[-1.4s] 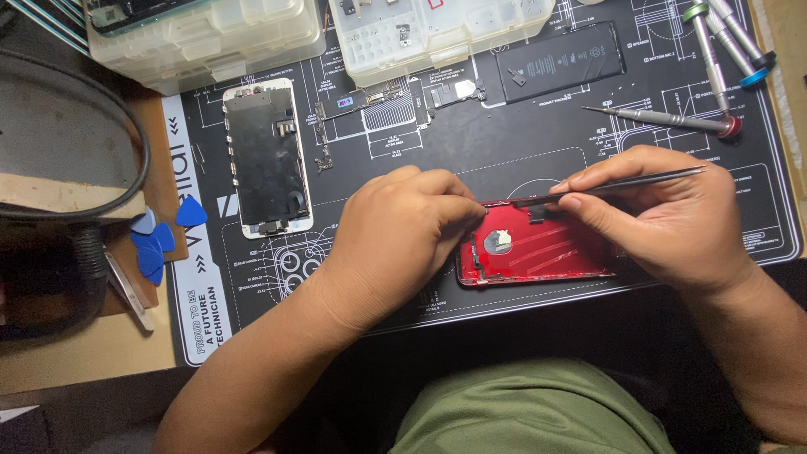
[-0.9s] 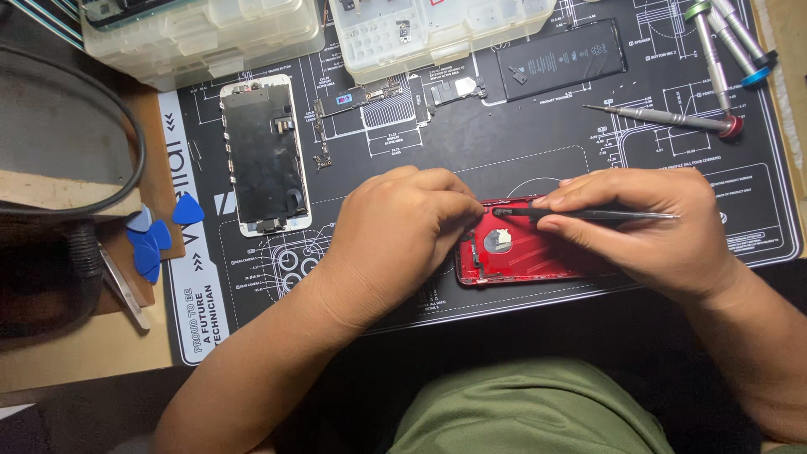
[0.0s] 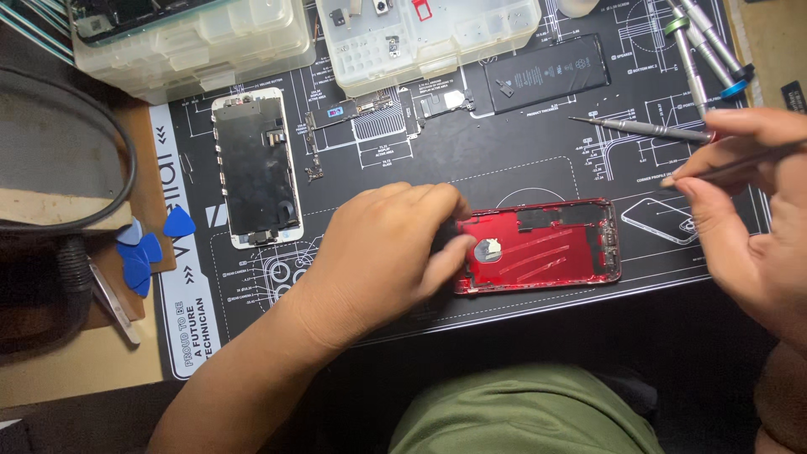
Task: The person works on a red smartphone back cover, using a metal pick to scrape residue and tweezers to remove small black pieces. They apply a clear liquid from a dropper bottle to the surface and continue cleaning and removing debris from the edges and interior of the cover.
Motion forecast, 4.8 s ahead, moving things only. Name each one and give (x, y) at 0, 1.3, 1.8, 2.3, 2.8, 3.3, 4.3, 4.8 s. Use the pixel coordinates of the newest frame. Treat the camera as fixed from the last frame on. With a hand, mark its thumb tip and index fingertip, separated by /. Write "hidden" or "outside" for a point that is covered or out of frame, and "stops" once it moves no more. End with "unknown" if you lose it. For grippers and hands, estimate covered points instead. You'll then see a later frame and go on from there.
red smartphone back cover: (532, 250) (527, 244) (513, 250) (509, 253) (510, 253) (521, 250) (529, 249) (528, 252)
black tweezers: (738, 164) (545, 333) (563, 300) (543, 287) (553, 280) (623, 283) (563, 155) (563, 155)
clear dropper bottle: (577, 5) (577, 5) (577, 5) (577, 5) (577, 5) (577, 5) (577, 5) outside
left hand: (465, 244)/(451, 220) (475, 299)/(450, 227) (474, 301)/(449, 229) (475, 299)/(446, 233) (474, 302)/(443, 236) (475, 299)/(440, 238) (473, 300)/(437, 243) (473, 305)/(436, 244)
right hand: (687, 176)/(716, 122) (536, 329)/(512, 308) (543, 285)/(522, 273) (537, 282)/(512, 265) (536, 270)/(516, 261) (567, 268)/(551, 257) (638, 67)/outside outside

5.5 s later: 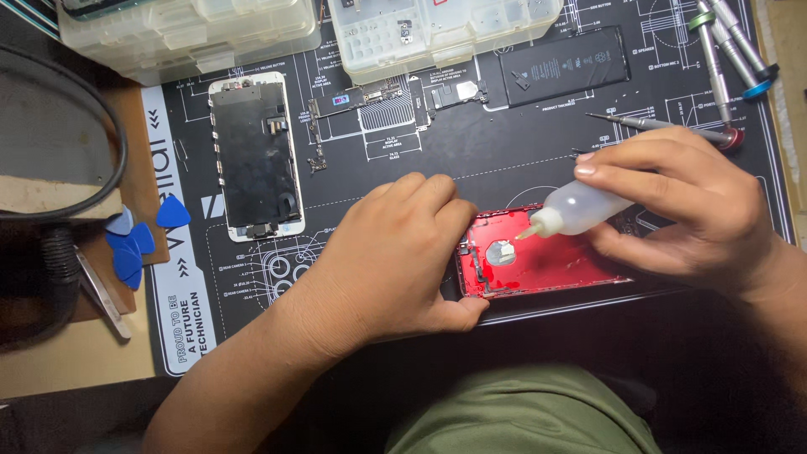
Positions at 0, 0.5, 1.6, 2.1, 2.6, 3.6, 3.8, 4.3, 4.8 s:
red smartphone back cover: (540, 255) (534, 253) (542, 250) (539, 250) (538, 248) (564, 235) (567, 234) (577, 234) (575, 232)
clear dropper bottle: (583, 206) (585, 197) (678, 177) outside outside outside stops
left hand: (483, 301)/(455, 228) (483, 299)/(453, 231) (480, 302)/(450, 236) (478, 304)/(451, 232) (481, 309)/(461, 220) (492, 291)/(465, 210) stops
right hand: (584, 213)/(586, 174) (592, 203)/(579, 168) (634, 201)/(692, 126) outside outside (620, 286)/(614, 176) (622, 286)/(615, 173) (628, 286)/(621, 167) (624, 283)/(624, 161)

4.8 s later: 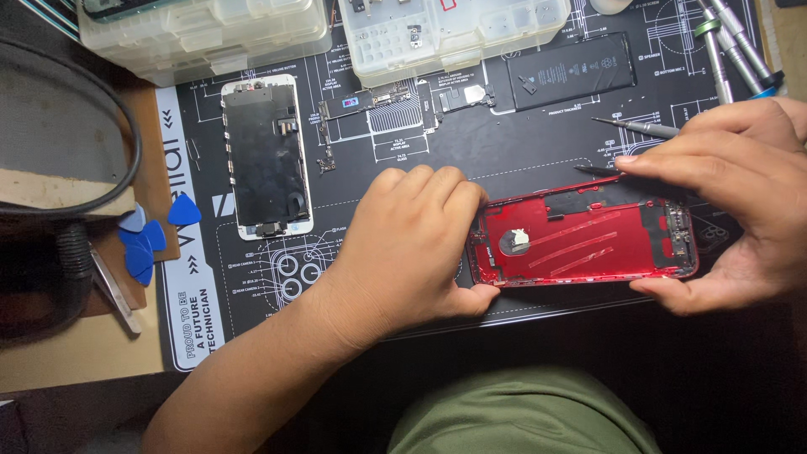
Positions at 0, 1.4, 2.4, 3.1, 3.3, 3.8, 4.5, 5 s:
red smartphone back cover: (580, 233) (522, 247) (522, 245) (521, 242) (520, 243) (524, 242) stops
black tweezers: (598, 170) (598, 170) (664, 177) (719, 189) (726, 154) (658, 117) (580, 126) (561, 178)
left hand: (498, 289)/(469, 209) (463, 293)/(430, 230) (457, 302)/(434, 227) (454, 304)/(432, 228) (455, 298)/(432, 228) (460, 297)/(432, 227) (463, 297)/(442, 220) (462, 296)/(439, 222)
right hand: (628, 285)/(629, 164) (574, 292)/(573, 191) (651, 178)/(657, 165) (683, 206)/(688, 151) (669, 179)/(666, 141) (582, 151)/(592, 144) (532, 175)/(548, 152) (517, 208)/(528, 190)

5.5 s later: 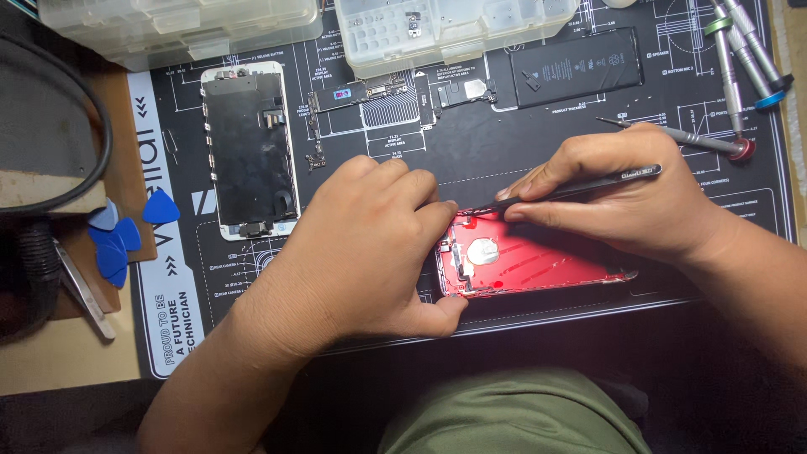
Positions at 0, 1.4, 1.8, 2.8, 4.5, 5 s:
black tweezers: (561, 192) (553, 180) (585, 166) (614, 193) (783, 183) (768, 192)
right hand: (515, 222)/(520, 203) (510, 213)/(523, 192) (528, 201)/(545, 185) (650, 206)/(586, 204) (778, 196)/(783, 176) outside

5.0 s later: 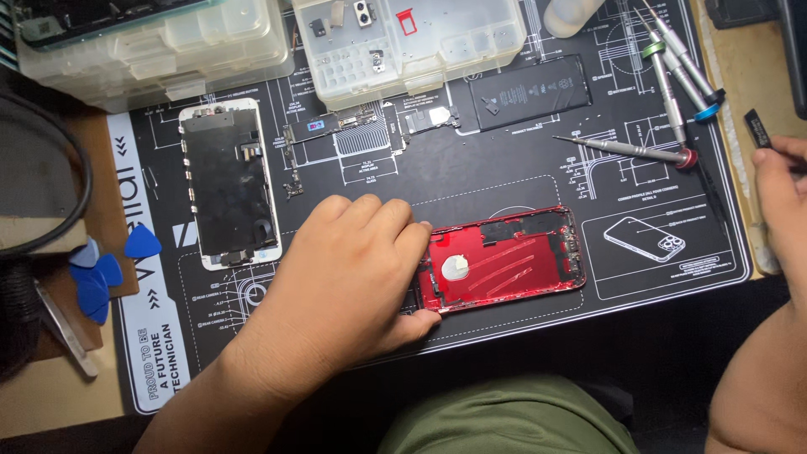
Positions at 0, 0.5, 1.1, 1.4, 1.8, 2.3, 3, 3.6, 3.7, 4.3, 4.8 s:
flat black metal scraper blade: (764, 145) (729, 221) (491, 239) (479, 247) (471, 244) (470, 244) (468, 242) (463, 241) (463, 241) (459, 241) (457, 243)
left hand: (433, 319)/(403, 258) (432, 318)/(400, 258) (434, 317)/(401, 261) (434, 317)/(400, 262) (434, 318)/(401, 259) (433, 315)/(402, 259) (431, 324)/(425, 228) stops
right hand: (764, 153)/(774, 140) (744, 229)/(724, 219) (522, 255)/(481, 236) (489, 263)/(475, 239) (484, 255)/(462, 236) (483, 254)/(460, 238) (476, 258)/(463, 232) (474, 253)/(466, 231) (473, 254)/(464, 230) (469, 255)/(459, 231) (463, 256)/(454, 234)

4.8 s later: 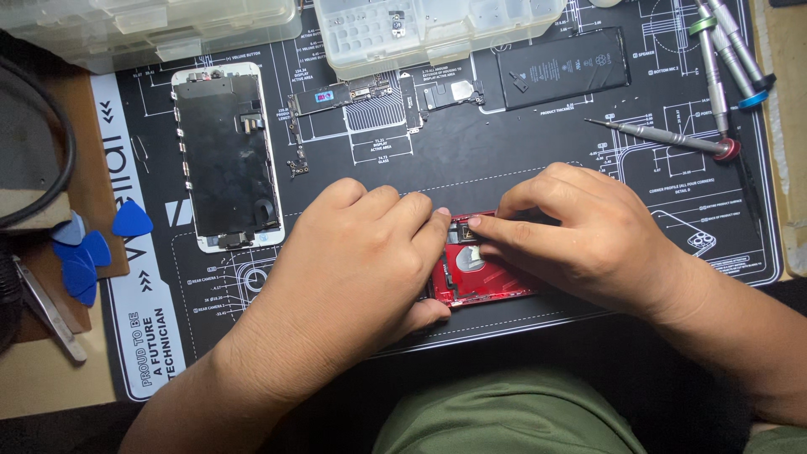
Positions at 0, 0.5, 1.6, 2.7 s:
left hand: (437, 321)/(439, 212) (440, 319)/(429, 217) (441, 316)/(409, 244) (443, 313)/(409, 244)
right hand: (481, 245)/(473, 222) (493, 243)/(471, 220) (505, 241)/(478, 223) (509, 235)/(477, 221)

